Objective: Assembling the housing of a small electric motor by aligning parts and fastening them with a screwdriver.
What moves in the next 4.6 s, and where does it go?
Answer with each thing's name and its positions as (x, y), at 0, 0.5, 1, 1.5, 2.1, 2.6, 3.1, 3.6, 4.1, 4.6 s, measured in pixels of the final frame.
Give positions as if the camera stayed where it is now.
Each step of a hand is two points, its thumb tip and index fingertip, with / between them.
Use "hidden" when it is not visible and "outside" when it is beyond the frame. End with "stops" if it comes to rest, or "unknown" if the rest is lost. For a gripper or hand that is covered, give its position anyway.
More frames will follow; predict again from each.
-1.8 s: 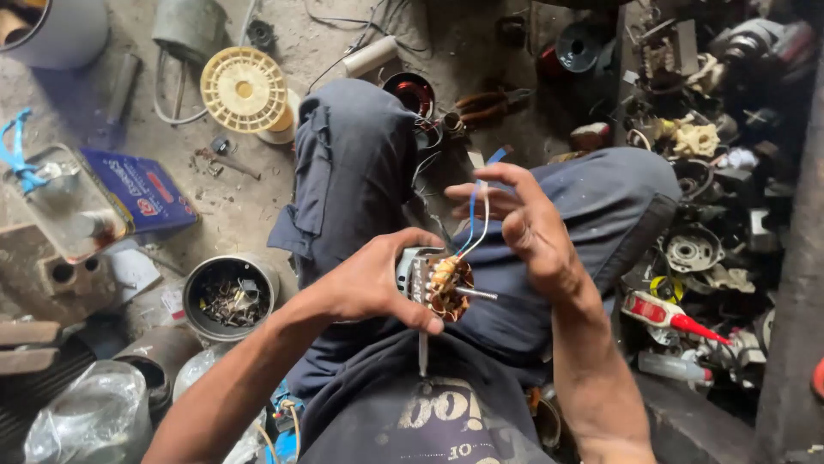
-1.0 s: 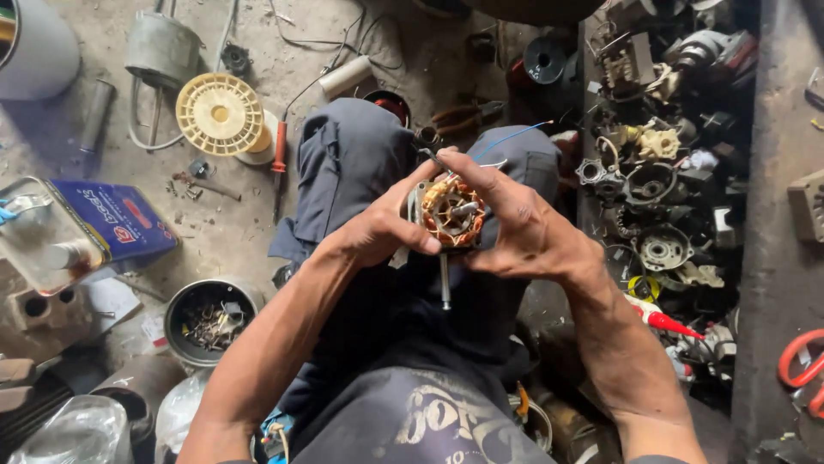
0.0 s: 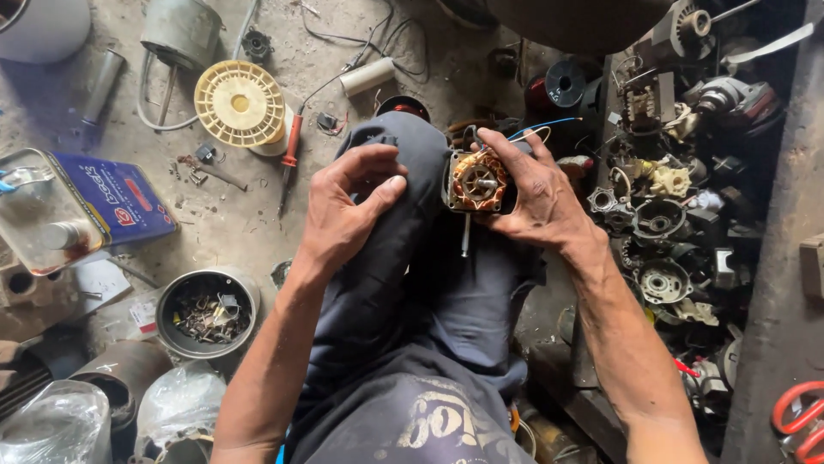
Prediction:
small electric motor with copper windings and wires: (476, 180) (478, 190) (483, 202) (483, 202) (483, 202) (483, 202) (490, 196) stops
silver metal motor end cover: (281, 273) (281, 273) (281, 273) (295, 279) (368, 262) (545, 253) (528, 235) (516, 226) (520, 221) (548, 216)
left hand: (404, 183)/(397, 154) (363, 181)/(349, 152) (274, 251)/(266, 247) (287, 278)/(283, 276) (374, 259)/(374, 236) (427, 262)/(456, 171) (445, 245)/(474, 157) (442, 230)/(493, 150) (452, 200)/(487, 157) (466, 227)/(496, 159)
right hand: (480, 219)/(482, 129) (463, 226)/(484, 138) (504, 250)/(543, 192) (488, 240)/(519, 207) (428, 347)/(436, 232) (509, 288)/(572, 232) (465, 252)/(544, 210) (471, 245)/(537, 209) (566, 185)/(533, 146) (483, 246)/(563, 202)

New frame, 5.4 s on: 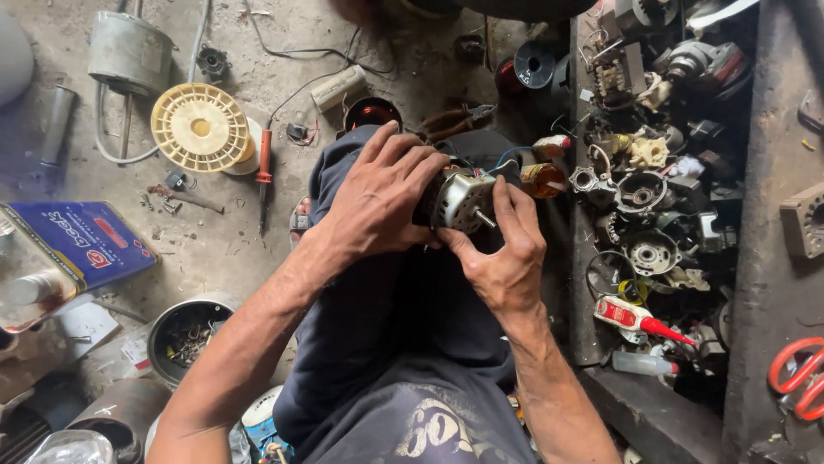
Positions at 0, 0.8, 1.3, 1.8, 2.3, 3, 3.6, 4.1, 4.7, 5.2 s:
small electric motor with copper windings and wires: (448, 196) (448, 188) (465, 183) (446, 212) (348, 197) (364, 218) (352, 210) (360, 179) (352, 170) (328, 170)
silver metal motor end cover: (466, 204) (461, 199) (457, 194) (439, 222) (338, 200) (360, 208) (343, 195) (360, 175) (352, 168) (321, 165)
pliers with orange-brown handles: (457, 120) (457, 120) (457, 120) (457, 120) (457, 120) (457, 120) (442, 114) (455, 162) (449, 194) (462, 213)
left hand: (442, 247)/(442, 158) (416, 223)/(430, 158) (473, 212)/(424, 170) (450, 218)/(430, 197) (294, 171)/(328, 175) (344, 196)/(350, 192) (330, 180)/(337, 180) (347, 152)/(341, 155) (329, 142)/(348, 151) (293, 135)/(319, 139)
right hand: (434, 231)/(494, 177) (428, 231)/(481, 171) (428, 235)/(465, 194) (446, 267)/(491, 206) (583, 271)/(595, 256) (438, 148)/(440, 161) (453, 129)/(448, 142) (465, 225)/(474, 208) (427, 231)/(435, 202) (457, 224)/(467, 220)

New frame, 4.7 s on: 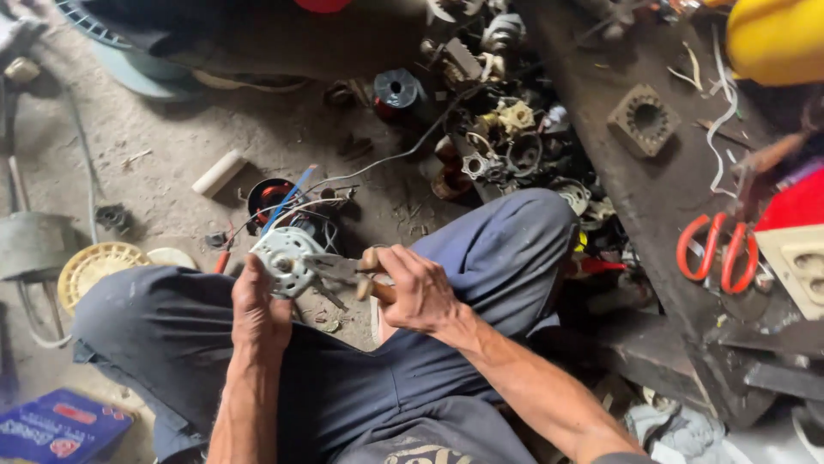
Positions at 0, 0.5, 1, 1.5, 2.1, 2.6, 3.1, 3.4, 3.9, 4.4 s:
small electric motor with copper windings and wires: (287, 260) (268, 270) (281, 285) (257, 272) (261, 273) (258, 275) (262, 271) (264, 270) (265, 273) (302, 285)
silver metal motor end cover: (285, 263) (256, 271) (265, 287) (239, 279) (242, 278) (241, 280) (241, 276) (246, 275) (246, 281) (304, 286)
pliers with orange-brown handles: (354, 273) (397, 248) (403, 227) stops
left hand: (252, 254)/(274, 249) (218, 261)/(245, 250) (234, 271)/(266, 250) (192, 272)/(237, 254) (188, 266)/(244, 251) (193, 265)/(246, 250) (195, 262)/(249, 251) (191, 265)/(243, 246) (198, 268)/(254, 249) (311, 267)/(287, 272)
right hand: (372, 287)/(366, 261) (407, 255)/(414, 247) (342, 242)/(330, 246) (324, 237)/(324, 265) (323, 233)/(332, 275) (325, 231)/(343, 275) (332, 229)/(349, 273) (332, 232)/(348, 275) (329, 235)/(343, 274) (454, 228)/(459, 209)

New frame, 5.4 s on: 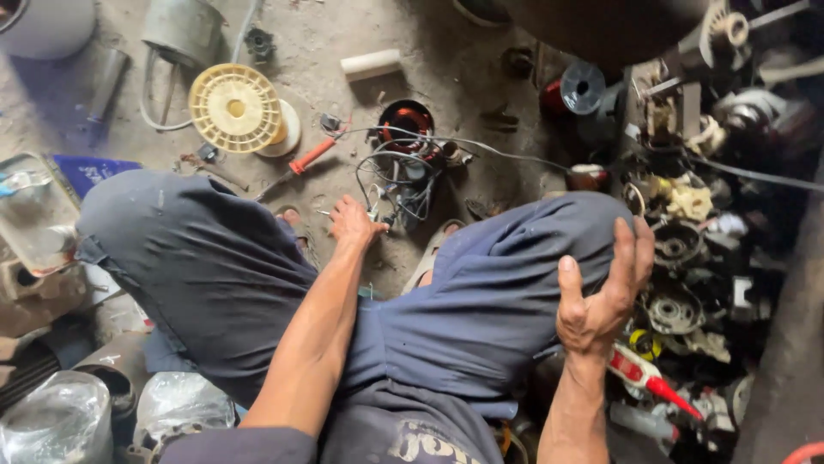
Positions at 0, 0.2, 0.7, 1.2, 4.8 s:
small electric motor with copper windings and wires: (375, 219) (371, 222) (361, 231) stops
left hand: (385, 226)/(348, 205) (374, 202)/(349, 168) (98, 269)/(73, 207) (142, 222)/(77, 176) unknown
right hand: (566, 263)/(615, 224) (565, 288)/(617, 225) (559, 222)/(560, 212) (546, 212)/(555, 184) outside

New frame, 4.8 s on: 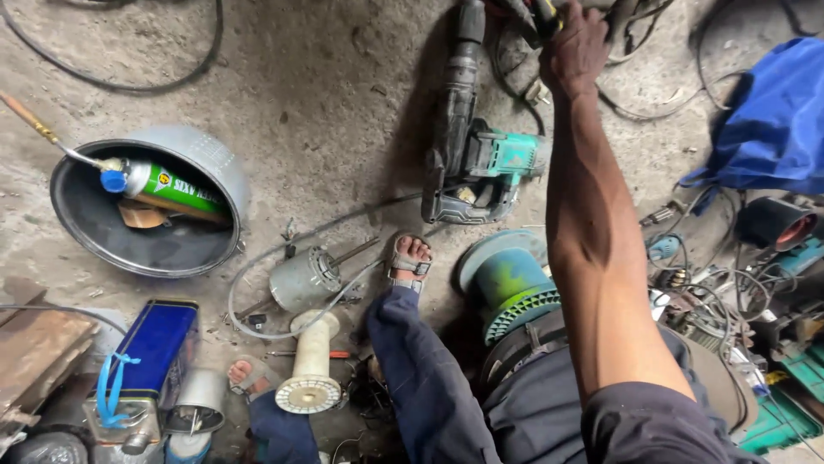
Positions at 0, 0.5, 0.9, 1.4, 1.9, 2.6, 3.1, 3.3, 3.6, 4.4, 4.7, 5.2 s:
small electric motor with copper windings and wires: (322, 410) (322, 410) (322, 410) (322, 410) (322, 410) (322, 410) (325, 400) (331, 416) outside outside outside outside
silver metal motor end cover: (317, 406) (317, 406) (317, 406) (317, 406) (317, 406) (317, 406) hidden hidden hidden outside outside outside
long screwdriver with yellow and black handle: (546, 13) (518, 28) (485, 344) outside outside outside outside outside outside outside outside outside
right hand: (557, 32)/(565, 11) (516, 90)/(519, 86) (449, 422)/(466, 408) outside outside outside outside outside outside outside outside outside

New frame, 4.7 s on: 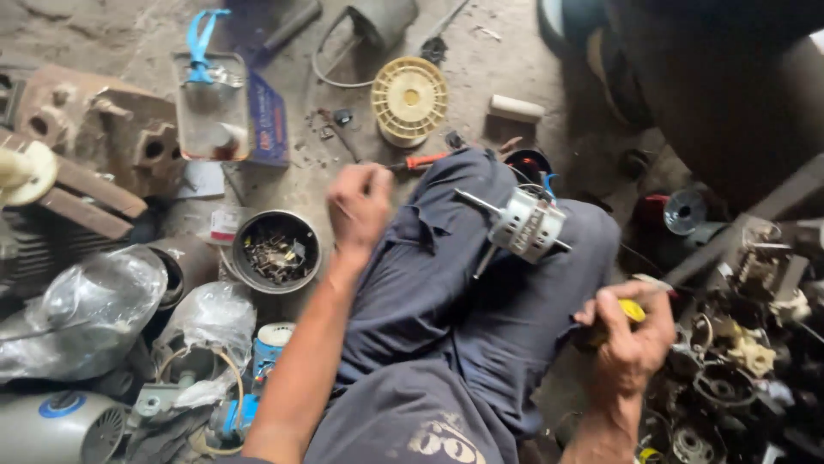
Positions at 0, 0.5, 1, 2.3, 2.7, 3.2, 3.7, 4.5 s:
small electric motor with copper windings and wires: (527, 226) (527, 226) (527, 226) (512, 214) (503, 210) (513, 210) stops
silver metal motor end cover: (511, 219) (511, 219) (511, 219) (496, 207) (487, 201) (498, 204) stops
long screwdriver with yellow and black handle: (669, 284) (666, 328) (617, 272) (571, 251) (614, 283) (692, 298) (670, 353) (615, 321)
left hand: (384, 176)/(380, 167) (330, 144)/(331, 142) (362, 140)/(359, 120) (519, 242)/(521, 199) (505, 241)/(500, 189) (308, 151)/(311, 145) (310, 133)/(309, 136) (369, 134)/(374, 124)
right hand: (609, 297)/(617, 297) (620, 326)/(608, 327) (542, 288)/(531, 276) (523, 270)/(527, 254) (576, 320)/(603, 265) (695, 358)/(721, 325) (684, 406)/(707, 381) (651, 358)/(666, 328)

